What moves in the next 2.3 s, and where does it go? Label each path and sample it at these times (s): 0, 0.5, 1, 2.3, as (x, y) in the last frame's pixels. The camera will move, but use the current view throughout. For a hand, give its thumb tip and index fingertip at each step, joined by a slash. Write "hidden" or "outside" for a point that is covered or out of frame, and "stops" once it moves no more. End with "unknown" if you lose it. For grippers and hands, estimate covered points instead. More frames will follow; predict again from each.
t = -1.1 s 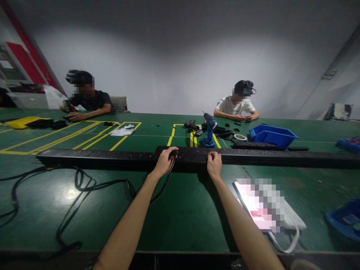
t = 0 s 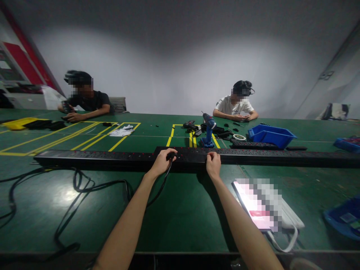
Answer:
right hand: (210, 155)/(208, 154) (210, 155)/(208, 154) (210, 155)/(208, 154) (189, 152)/(187, 151)

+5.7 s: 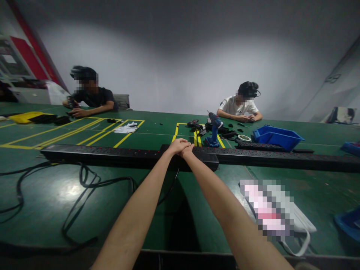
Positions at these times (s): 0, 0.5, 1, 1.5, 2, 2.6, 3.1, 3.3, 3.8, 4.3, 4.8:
left hand: (190, 144)/(188, 142) (178, 145)/(182, 143) (177, 149)/(179, 151) stops

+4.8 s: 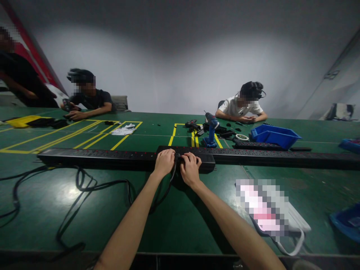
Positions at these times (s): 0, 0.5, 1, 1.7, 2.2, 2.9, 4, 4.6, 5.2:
black power plug with cable: (178, 157) (178, 157) (178, 157) (175, 158) (174, 157) (174, 156) (174, 157) (175, 157) (187, 142)
right hand: (183, 163)/(181, 157) (183, 163)/(181, 157) (180, 160)/(179, 164) (175, 156)/(177, 166) (174, 154)/(176, 163) (175, 153)/(176, 162) (174, 157)/(176, 165) (175, 155)/(176, 163) (184, 144)/(183, 152)

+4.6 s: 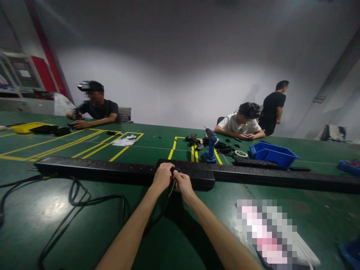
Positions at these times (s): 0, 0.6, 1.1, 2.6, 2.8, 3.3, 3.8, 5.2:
black power plug with cable: (174, 172) (188, 157) (175, 180) (180, 189) stops
left hand: (170, 171)/(175, 167) (168, 172)/(175, 169) (168, 171)/(175, 168) (166, 168)/(160, 161) (166, 168)/(160, 161) (162, 168)/(162, 164) (162, 167)/(162, 164) (160, 167)/(159, 159)
right hand: (175, 170)/(175, 179) (185, 160)/(183, 167) (179, 184)/(180, 193) (215, 171)/(212, 173) (215, 171)/(212, 174) (206, 173)/(206, 173) stops

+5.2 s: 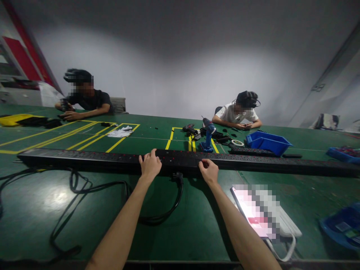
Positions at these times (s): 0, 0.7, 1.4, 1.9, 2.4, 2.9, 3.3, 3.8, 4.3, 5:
black power plug with cable: (178, 177) (178, 177) (178, 177) (179, 175) (179, 174) (168, 157) stops
left hand: (158, 157)/(156, 149) (167, 165)/(157, 149) (171, 166)/(165, 149) (177, 178)/(186, 169) (177, 178)/(185, 171) (172, 157)/(174, 151) (173, 157)/(173, 151) (173, 157)/(172, 151) (173, 157)/(173, 152) (175, 160)/(175, 154)
right hand: (200, 162)/(201, 161) (188, 166)/(192, 158) (194, 160)/(193, 158) (209, 157)/(203, 161) stops

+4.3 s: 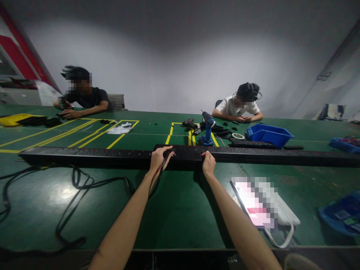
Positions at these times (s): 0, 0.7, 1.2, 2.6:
right hand: (208, 151)/(202, 156) (208, 151)/(202, 156) (208, 151)/(202, 156) (194, 149)/(193, 149)

